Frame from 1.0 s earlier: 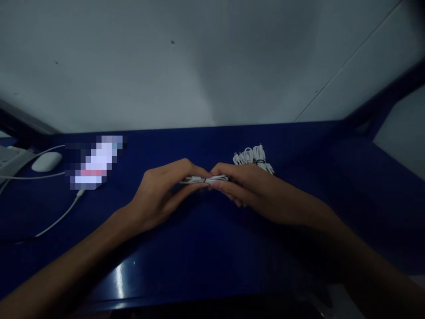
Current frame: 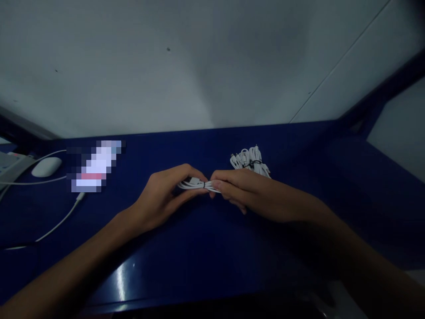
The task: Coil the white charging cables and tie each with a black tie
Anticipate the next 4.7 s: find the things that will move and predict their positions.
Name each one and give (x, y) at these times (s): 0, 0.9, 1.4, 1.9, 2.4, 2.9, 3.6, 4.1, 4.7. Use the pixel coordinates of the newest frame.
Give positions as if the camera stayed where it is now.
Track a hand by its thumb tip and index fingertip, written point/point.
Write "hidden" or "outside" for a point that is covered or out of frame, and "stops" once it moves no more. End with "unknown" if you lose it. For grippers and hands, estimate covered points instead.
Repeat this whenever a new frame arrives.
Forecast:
coiled white cable with black tie: (203, 185) (202, 191) (204, 188) (206, 187) (274, 167) (268, 168) (220, 176) (179, 177) (177, 176)
bunch of coiled white cables: (250, 162) (250, 162) (250, 162) (250, 162) (250, 162) (250, 162) (203, 179) (160, 178) (159, 174)
left hand: (205, 193)/(207, 185) (204, 190)/(205, 188) (206, 195)/(218, 166) (205, 191)/(201, 142) (198, 171)/(195, 148) (198, 171)/(193, 150) (186, 166)/(183, 155) (172, 163)/(163, 154) (175, 169)/(163, 160)
right hand: (211, 182)/(221, 202) (201, 192)/(204, 210) (200, 189)/(193, 204) (199, 189)/(210, 207) (266, 165)/(274, 171) (262, 163)/(267, 171) (218, 173)/(221, 181) (180, 174)/(184, 183) (179, 172)/(181, 181)

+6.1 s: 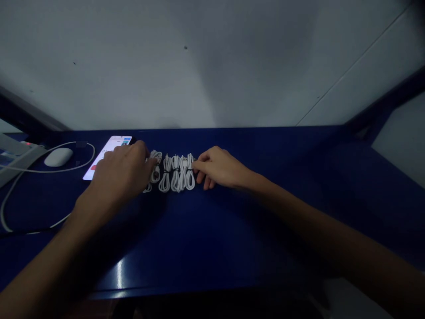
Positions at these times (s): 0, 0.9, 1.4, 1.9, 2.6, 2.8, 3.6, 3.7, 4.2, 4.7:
right hand: (192, 168)/(194, 176) (190, 164)/(194, 169) (165, 165)/(188, 141) (177, 174)/(196, 145) (176, 170)/(198, 144) (176, 170)/(198, 144) (189, 168)/(203, 144) (189, 166)/(204, 142) (158, 153)/(177, 135) (167, 149)/(175, 148)

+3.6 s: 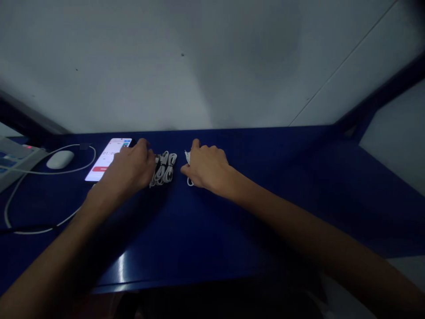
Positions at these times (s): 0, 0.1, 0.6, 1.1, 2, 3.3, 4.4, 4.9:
coiled white charging cable: hidden hidden hidden hidden (178, 167) (181, 165) (207, 165) (225, 164)
left hand: (153, 151)/(149, 148) (152, 150)/(150, 147) (150, 159)/(152, 151) (157, 153)/(158, 162) (170, 151)/(161, 162) (171, 151)/(161, 162) (208, 166)/(204, 159) (235, 177)/(227, 170)
right hand: (185, 168)/(198, 145) (185, 165)/(199, 143) (156, 154)/(173, 136) (163, 150)/(172, 149) (180, 161)/(177, 152) (178, 154)/(182, 166) (208, 160)/(204, 164) (220, 164)/(223, 169)

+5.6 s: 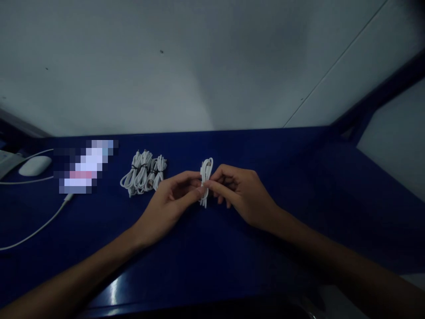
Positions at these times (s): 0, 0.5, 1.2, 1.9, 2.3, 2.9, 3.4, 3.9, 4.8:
coiled white charging cable: (205, 183) (205, 180) (203, 182) (199, 173) (202, 177) (210, 182) (201, 176) (201, 175) (203, 179)
thin twist tie: hidden hidden (208, 184) (207, 174) (207, 180) (208, 181) (209, 181) (209, 179) (210, 184)
left hand: (214, 189)/(211, 183) (214, 194)/(205, 187) (212, 189)/(205, 186) (206, 181)/(202, 175) (209, 187)/(205, 179) (206, 192)/(211, 186) (210, 190)/(207, 178) (209, 188)/(204, 177) (207, 190)/(210, 186)
right hand: (202, 184)/(208, 191) (204, 182)/(211, 190) (206, 181)/(210, 192) (212, 178)/(210, 177) (211, 182)/(209, 184) (211, 184)/(220, 193) (211, 181)/(216, 190) (209, 183)/(211, 183) (208, 182)/(222, 191)

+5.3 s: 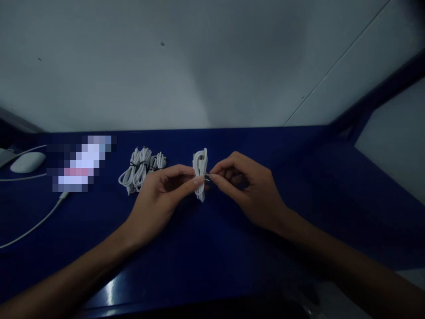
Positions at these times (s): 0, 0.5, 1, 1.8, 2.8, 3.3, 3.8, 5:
coiled white charging cable: (200, 175) (202, 176) (203, 178) (202, 177) (200, 175) (202, 177) (199, 182) (197, 192)
left hand: (209, 182)/(204, 184) (209, 185)/(209, 180) (209, 186)/(206, 183) (209, 185)/(209, 178) (208, 184)/(203, 179) (211, 192)/(212, 171) (203, 187)/(211, 173) (207, 180)/(208, 177)

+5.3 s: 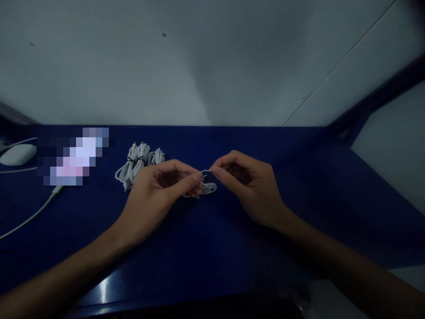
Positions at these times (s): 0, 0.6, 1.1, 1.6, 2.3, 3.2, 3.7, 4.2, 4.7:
left hand: (206, 175)/(204, 181) (211, 180)/(205, 188) (205, 183)/(204, 185) (203, 171)/(200, 176) (203, 176)/(198, 191) stops
right hand: (212, 172)/(211, 175) (210, 177)/(207, 182) (202, 181)/(205, 185) (199, 188)/(203, 185) (209, 180)/(207, 188) (203, 182)/(202, 188) (209, 181)/(207, 190) (208, 184)/(211, 192) (212, 181)/(209, 189)

